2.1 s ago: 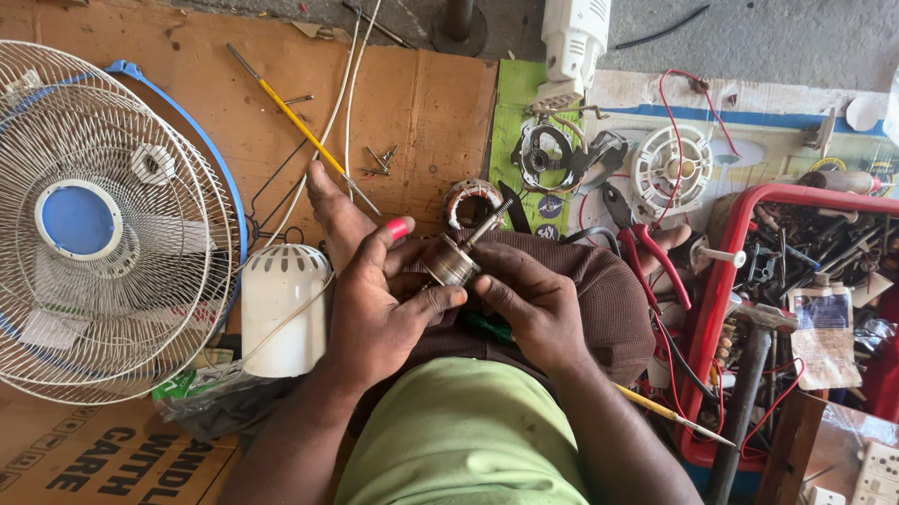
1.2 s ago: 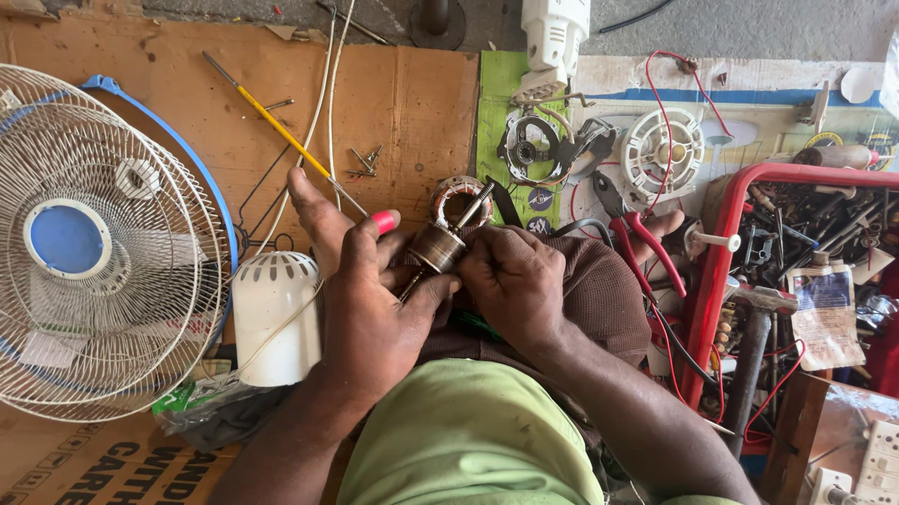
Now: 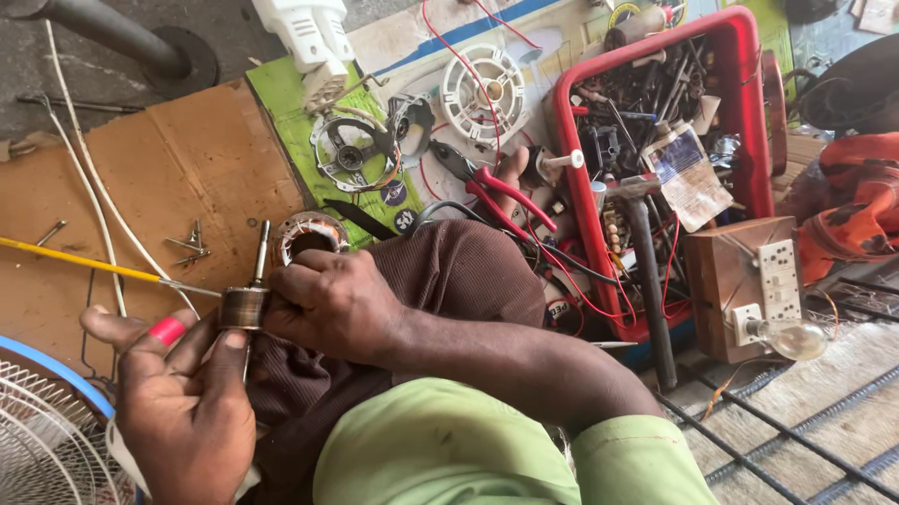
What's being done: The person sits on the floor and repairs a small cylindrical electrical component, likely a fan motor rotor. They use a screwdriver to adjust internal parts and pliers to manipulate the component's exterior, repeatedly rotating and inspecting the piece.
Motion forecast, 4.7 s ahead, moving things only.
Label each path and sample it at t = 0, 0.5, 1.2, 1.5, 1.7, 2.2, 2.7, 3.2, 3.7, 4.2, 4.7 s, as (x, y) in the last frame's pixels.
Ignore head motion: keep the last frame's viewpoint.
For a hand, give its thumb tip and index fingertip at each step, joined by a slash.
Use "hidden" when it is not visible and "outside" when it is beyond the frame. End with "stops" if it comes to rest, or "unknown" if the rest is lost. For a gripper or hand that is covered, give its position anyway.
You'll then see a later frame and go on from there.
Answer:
metal motor rotor with shaft: (244, 307) (211, 284) (177, 251) (175, 243) (173, 245) (200, 238) (238, 216) (267, 206) (278, 207) stops
flat black knife blade: (361, 219) (361, 219) (361, 219) (361, 219) (361, 219) (361, 219) (361, 219) (361, 219) (384, 208) (389, 209) (405, 170)
left hand: (231, 342)/(187, 322) (176, 305)/(178, 297) (135, 249)/(161, 245) (130, 239)/(170, 237) (131, 239)/(173, 240) (162, 232)/(179, 228) (203, 199)/(222, 198) (239, 195)/(261, 198) (261, 204)/(278, 209) (269, 205)/(277, 210) (276, 211)/(281, 216)
right hand: (273, 314)/(286, 293) (654, 157)/(638, 178) (869, 195)/(864, 190) (687, 237)/(679, 222) (617, 269)/(597, 253) (566, 304)/(554, 304) (409, 222)/(400, 217) (370, 220)/(389, 202) (406, 215)/(407, 205) (404, 209)/(406, 199) (441, 166)/(436, 149)

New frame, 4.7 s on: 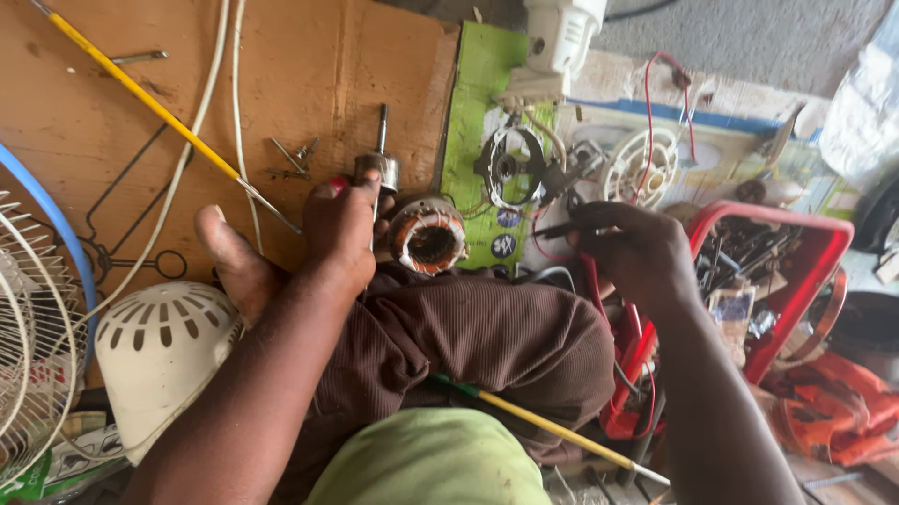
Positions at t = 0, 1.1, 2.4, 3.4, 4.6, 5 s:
flat black knife blade: (556, 231) (393, 191) (382, 183) (399, 198) (397, 200) (369, 173)
left hand: (375, 171)/(372, 176) (373, 181)/(372, 190) (371, 167)/(366, 172) (379, 173)/(381, 179) (358, 149)/(368, 163) (350, 153)/(349, 174)
right hand: (578, 237)/(580, 218) (404, 213)/(403, 187) (371, 204)/(377, 180) (409, 211)/(413, 188) (385, 210)/(393, 179) (364, 199)/(369, 166)

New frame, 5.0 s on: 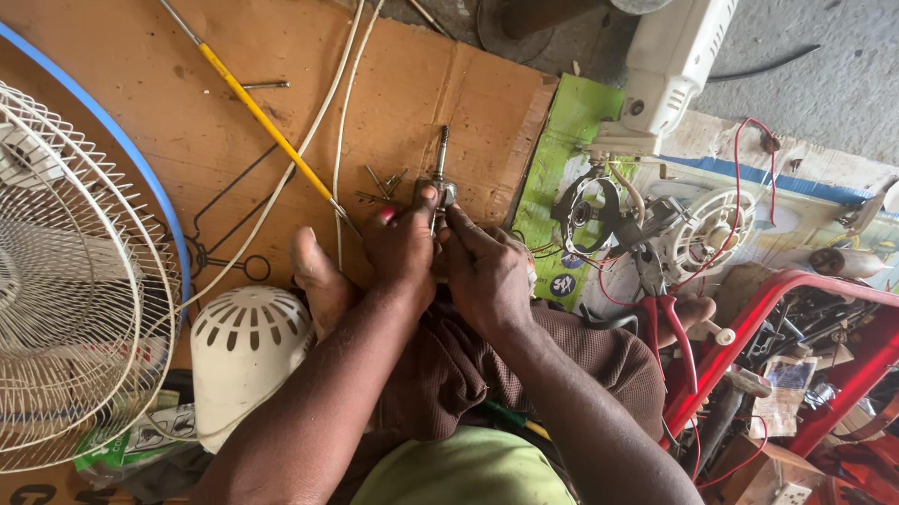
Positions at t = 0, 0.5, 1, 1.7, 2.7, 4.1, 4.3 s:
metal motor rotor with shaft: (435, 195) (437, 196) (437, 192) (442, 198) (441, 198) (439, 197) (461, 209)
flat black knife blade: (449, 205) (448, 201) (447, 197) (454, 205) (470, 186) (457, 162) (491, 161)
left hand: (428, 179)/(423, 197) (435, 186)/(405, 190) (435, 179)/(402, 181) (441, 186)/(410, 182) (441, 170)/(408, 173) (436, 193)/(403, 184) (468, 208)/(429, 188)
right hand: (441, 228)/(448, 196) (436, 228)/(444, 194) (437, 203)/(443, 176) (445, 229)/(452, 201) (447, 173)/(448, 155) (448, 190)/(452, 167) (487, 187)/(492, 160)

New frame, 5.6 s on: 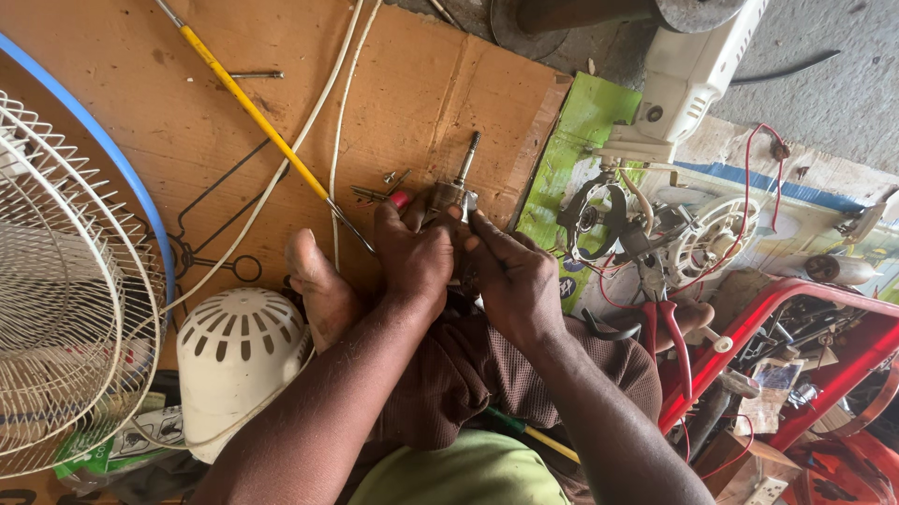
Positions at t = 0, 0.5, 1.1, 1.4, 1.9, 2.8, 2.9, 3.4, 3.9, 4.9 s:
metal motor rotor with shaft: (452, 201) (453, 201) (448, 194) (452, 198) (454, 208) (452, 201) (455, 204) (454, 208) (452, 207) (431, 201)
flat black knife blade: (472, 217) (472, 218) (462, 202) (483, 199) (495, 234) (470, 211) (502, 197) (477, 232) (473, 222) (453, 212)
left hand: (451, 218)/(416, 187) (455, 209)/(418, 189) (445, 202)/(404, 170) (455, 192)/(409, 164) (454, 197)/(418, 179) (454, 209)/(412, 180) (457, 214)/(415, 178) (459, 208)/(411, 185) (456, 216)/(406, 193) (437, 211)/(386, 196)
right hand: (472, 241)/(476, 213) (473, 242)/(476, 215) (446, 220)/(462, 195) (477, 193)/(487, 167) (490, 252)/(495, 226) (462, 226)/(467, 209) (484, 195)/(483, 193) (479, 255)/(484, 227) (475, 250)/(482, 222) (447, 245)/(457, 215)

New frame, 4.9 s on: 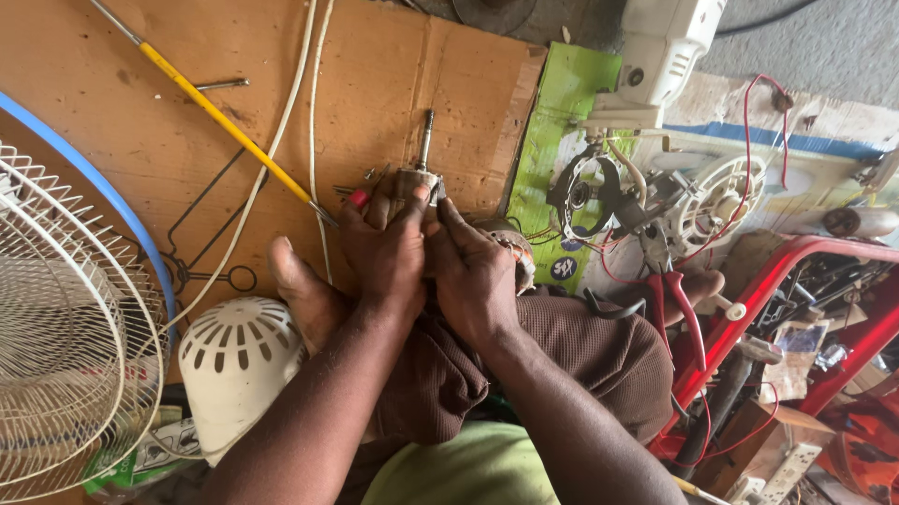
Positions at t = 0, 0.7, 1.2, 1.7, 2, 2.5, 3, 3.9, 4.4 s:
flat black knife blade: (438, 196) (439, 187) (443, 201) (438, 196) (439, 192) (438, 205) (429, 197) (420, 198) (422, 188)
left hand: (423, 196)/(372, 187) (425, 197)/(378, 178) (423, 191)/(374, 178) (420, 193)/(371, 180) (419, 194)/(370, 180) (405, 191)/(373, 180) (403, 190)/(376, 181) (398, 183)/(368, 175) (396, 178)/(367, 170)
right hand: (435, 230)/(444, 199) (430, 208)/(440, 188) (444, 226)/(446, 206) (442, 222)/(445, 201) (438, 204)/(441, 189) (439, 235)/(443, 207) (432, 234)/(438, 202) (421, 220)/(428, 195) (422, 197)/(422, 170)

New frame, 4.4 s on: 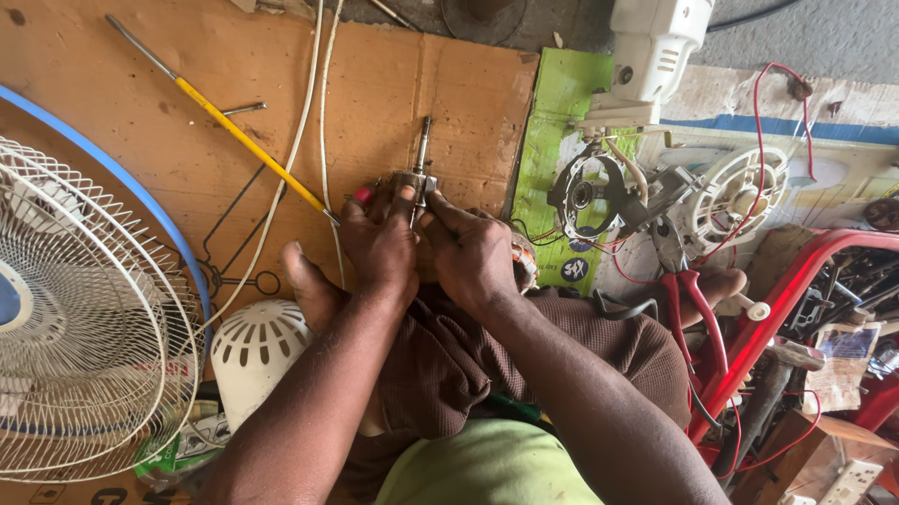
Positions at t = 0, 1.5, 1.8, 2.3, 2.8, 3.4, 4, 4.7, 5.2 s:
metal motor rotor with shaft: (413, 189) (454, 197) (450, 194) (458, 195) (466, 216) (470, 223) (462, 210) (431, 238) (450, 257)
flat black knife blade: (428, 194) (481, 251) (479, 220) (499, 211) (523, 234) (537, 235) (547, 239) (487, 303) (485, 299)
left hand: (407, 186)/(381, 179) (430, 200)/(412, 168) (434, 182)/(421, 170) (453, 202)/(425, 165) (471, 254)/(417, 165) (482, 263)/(425, 172) (470, 246)/(416, 160) (475, 251)/(434, 172) (476, 267)/(463, 212)
right hand: (427, 201)/(429, 177) (476, 285)/(490, 230) (474, 247)/(486, 206) (498, 240)/(499, 200) (503, 251)/(502, 231) (514, 239)/(506, 238) (530, 258)/(545, 218) (481, 332)/(480, 289) (482, 328)/(484, 292)

